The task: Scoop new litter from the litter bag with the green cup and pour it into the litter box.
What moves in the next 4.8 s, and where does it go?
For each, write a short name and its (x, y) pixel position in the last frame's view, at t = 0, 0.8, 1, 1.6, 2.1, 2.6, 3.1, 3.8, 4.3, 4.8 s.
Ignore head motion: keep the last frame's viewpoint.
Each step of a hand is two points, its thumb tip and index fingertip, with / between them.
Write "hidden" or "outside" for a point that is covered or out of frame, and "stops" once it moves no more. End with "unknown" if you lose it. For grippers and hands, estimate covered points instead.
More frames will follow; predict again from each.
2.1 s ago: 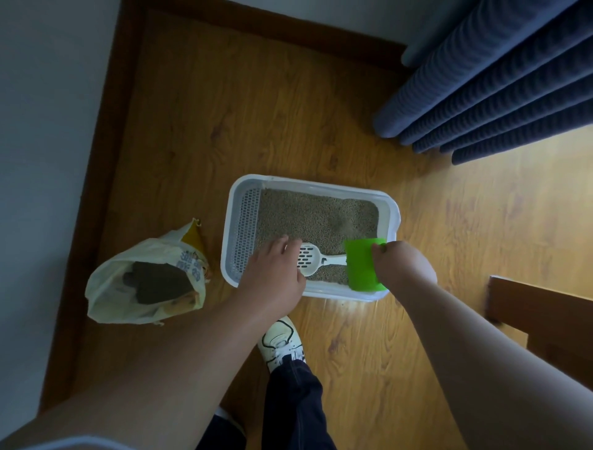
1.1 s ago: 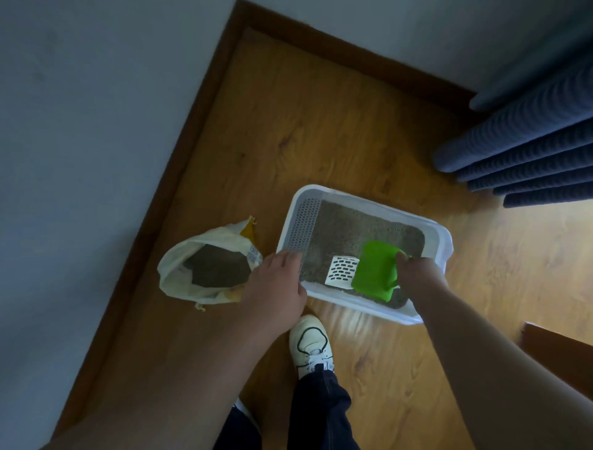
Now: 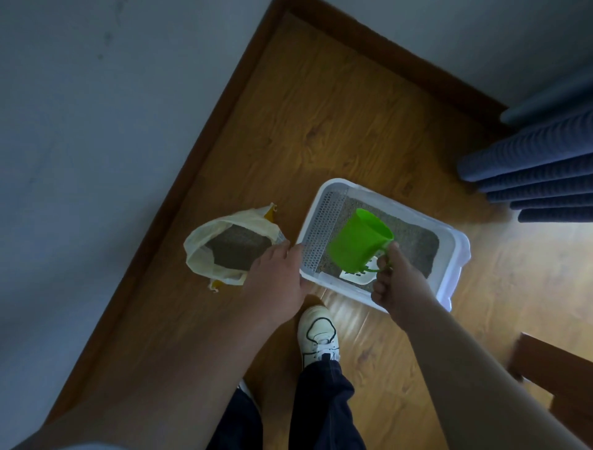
green plastic cup: (359, 241) (226, 256) (232, 252) (221, 258) (227, 253) (236, 258) (265, 255) (420, 264) (430, 289) (423, 282)
white and yellow litter bag: (233, 249) (233, 249) (238, 245) (249, 240) (247, 240) (243, 243) (233, 226) stops
left hand: (301, 271)/(301, 240) (195, 267)/(170, 259) (202, 264)/(195, 269) (204, 267)/(206, 274) (199, 265)/(199, 269) (197, 272)/(190, 264) (239, 273)/(233, 239) (370, 257)/(387, 231) (374, 272)/(390, 254) (373, 272)/(389, 254)
right hand: (389, 244)/(385, 268) (228, 251)/(246, 258) (242, 247)/(251, 248) (236, 259)/(238, 263) (240, 252)/(249, 266) (256, 264)/(258, 277) (285, 272)/(291, 289) (435, 274)/(445, 293) (435, 301)/(444, 310) (438, 296)/(440, 296)

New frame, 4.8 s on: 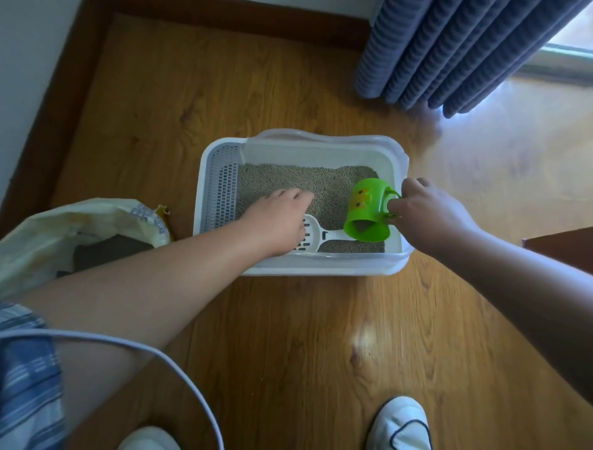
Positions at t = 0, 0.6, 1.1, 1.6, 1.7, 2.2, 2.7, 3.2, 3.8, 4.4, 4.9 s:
green plastic cup: (370, 211) (372, 226) (365, 204) (354, 191) (364, 187) (333, 189) (298, 187) (369, 145) (362, 150) (323, 185) (245, 183)
white slotted litter scoop: (318, 235) (329, 237) (304, 206) (279, 188) (278, 187) (268, 185) (251, 178) (268, 176) (274, 182) (260, 177) (109, 143)
left hand: (299, 220)/(311, 191) (329, 242)/(326, 228) (309, 213)/(302, 202) (289, 197)/(281, 181) (289, 196)/(280, 181) (279, 194)/(270, 180) (262, 185)/(252, 171) (278, 186)/(269, 171) (285, 195)/(275, 177) (270, 179)/(260, 165) (101, 123)/(99, 119)
right hand: (395, 217)/(398, 217) (380, 233)/(385, 229) (380, 211)/(394, 213) (361, 219)/(378, 214) (367, 219)/(384, 215) (339, 216)/(354, 210) (310, 222)/(324, 213) (374, 186)/(394, 183) (368, 193)/(384, 190) (338, 182)/(351, 213) (276, 180)/(277, 209)

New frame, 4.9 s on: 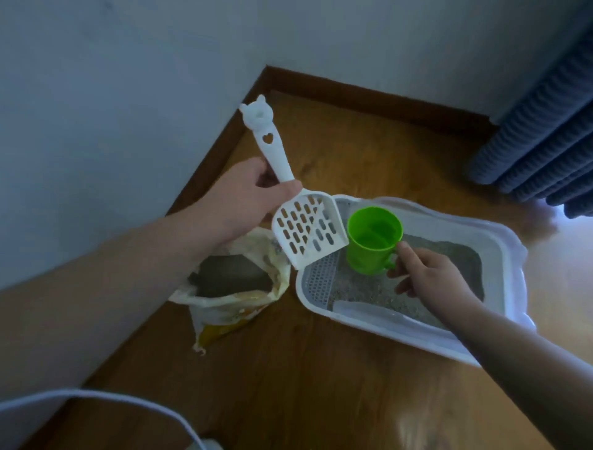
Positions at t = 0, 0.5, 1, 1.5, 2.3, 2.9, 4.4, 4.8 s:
green plastic cup: (372, 239) (309, 214) (289, 198) (270, 198) (263, 189) stops
white slotted litter scoop: (292, 190) (226, 249) (232, 272) (164, 230) stops
white and yellow litter bag: (233, 283) (233, 283) (233, 283) (233, 283) (233, 283) (236, 279) (180, 241) (177, 241)
left hand: (302, 179)/(296, 175) (221, 253)/(212, 225) (217, 247)/(205, 256) (214, 202)/(218, 189) (170, 223)/(168, 221) (173, 279)/(172, 313) (106, 263)/(110, 266) (110, 261)/(122, 267)
right hand: (398, 243)/(391, 268) (322, 211)/(320, 239) (295, 195)/(292, 215) (269, 197)/(270, 212) (262, 206)/(267, 223) (258, 240)/(281, 242) (188, 176)/(199, 184) (194, 182)/(202, 189)

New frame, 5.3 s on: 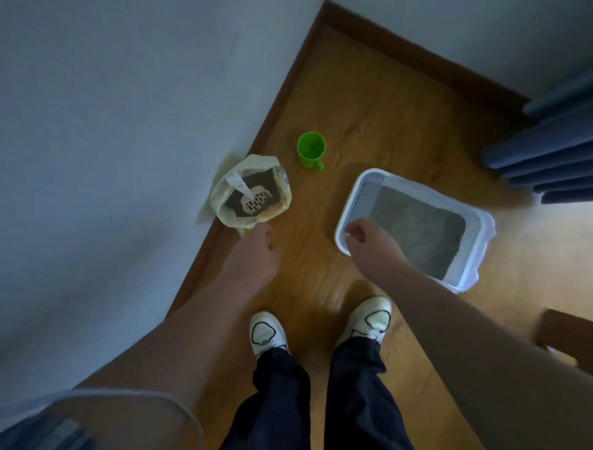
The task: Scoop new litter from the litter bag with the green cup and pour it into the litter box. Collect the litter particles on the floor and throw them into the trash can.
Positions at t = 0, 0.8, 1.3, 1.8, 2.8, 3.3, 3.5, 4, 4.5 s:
left hand: (274, 244)/(271, 227) (325, 372)/(320, 341) (288, 332)/(293, 312) (299, 319)/(303, 305) (303, 324)/(313, 323) (302, 320)/(315, 321) (312, 323)/(325, 327) (302, 325)/(313, 324) (297, 320)/(309, 317)
right hand: (354, 234)/(346, 226) (402, 381)/(398, 347) (343, 340)/(339, 319) (339, 327)/(335, 316) (331, 320)/(331, 318) (324, 328)/(325, 327) (330, 333)/(328, 329) (344, 320)/(344, 317) (335, 301)/(334, 298)

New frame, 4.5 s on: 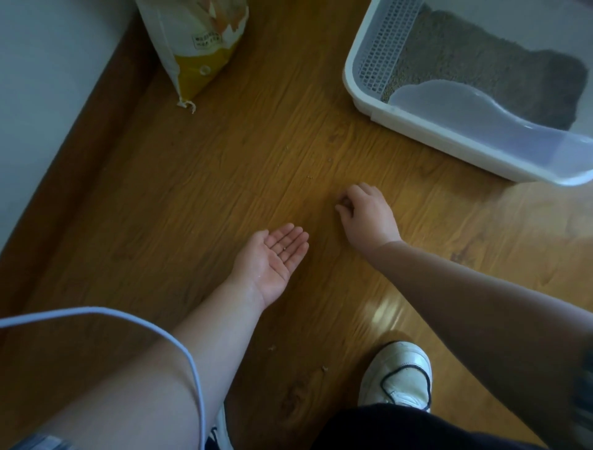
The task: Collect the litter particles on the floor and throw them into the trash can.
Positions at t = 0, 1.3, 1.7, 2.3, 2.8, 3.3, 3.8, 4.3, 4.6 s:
small bunch of litter particles: (284, 248) (247, 198) (259, 198) (292, 200) (290, 203) (290, 210) (275, 214) (256, 207) (237, 215)
left hand: (268, 232)/(293, 230) (229, 186)/(255, 181) (242, 186)/(267, 182) (279, 185)/(299, 182) (277, 190)/(298, 188) (278, 193)/(302, 192) (261, 203)/(282, 200) (240, 196)/(261, 192) (220, 202)/(242, 196)
right hand: (342, 203)/(340, 200) (286, 144)/(287, 144) (289, 147)/(293, 149) (336, 158)/(329, 157) (333, 159)/(330, 158) (311, 173)/(310, 174) (307, 156)/(304, 132) (313, 186)/(290, 163) (305, 143)/(300, 120)

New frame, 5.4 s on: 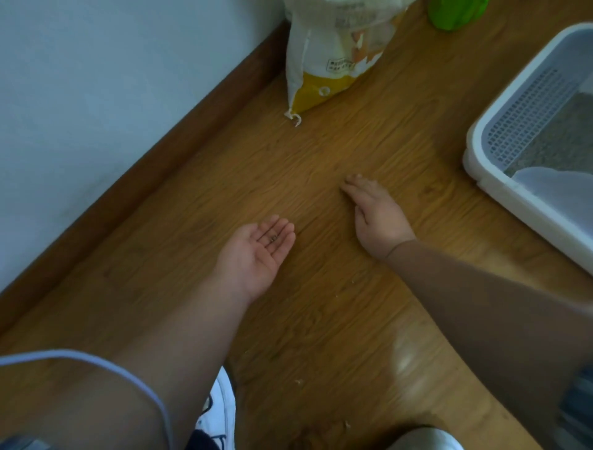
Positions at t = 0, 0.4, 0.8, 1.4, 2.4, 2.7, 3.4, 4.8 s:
small bunch of litter particles: (271, 238) (249, 240) (236, 247) (280, 239) (306, 255) (311, 249) (305, 254) (328, 268)
left hand: (259, 227)/(280, 223) (235, 230)/(256, 224) (220, 237)/(242, 229) (269, 227)/(290, 222) (296, 242)/(317, 239) (298, 235)/(320, 232) (294, 241)/(314, 238) (318, 253)/(339, 255)
right hand: (361, 206)/(345, 185) (338, 257)/(323, 227) (251, 301)/(243, 263) (322, 319)/(311, 277) (367, 318)/(357, 281) (376, 285)/(373, 249) (409, 261)/(403, 224) (372, 234)/(369, 231)

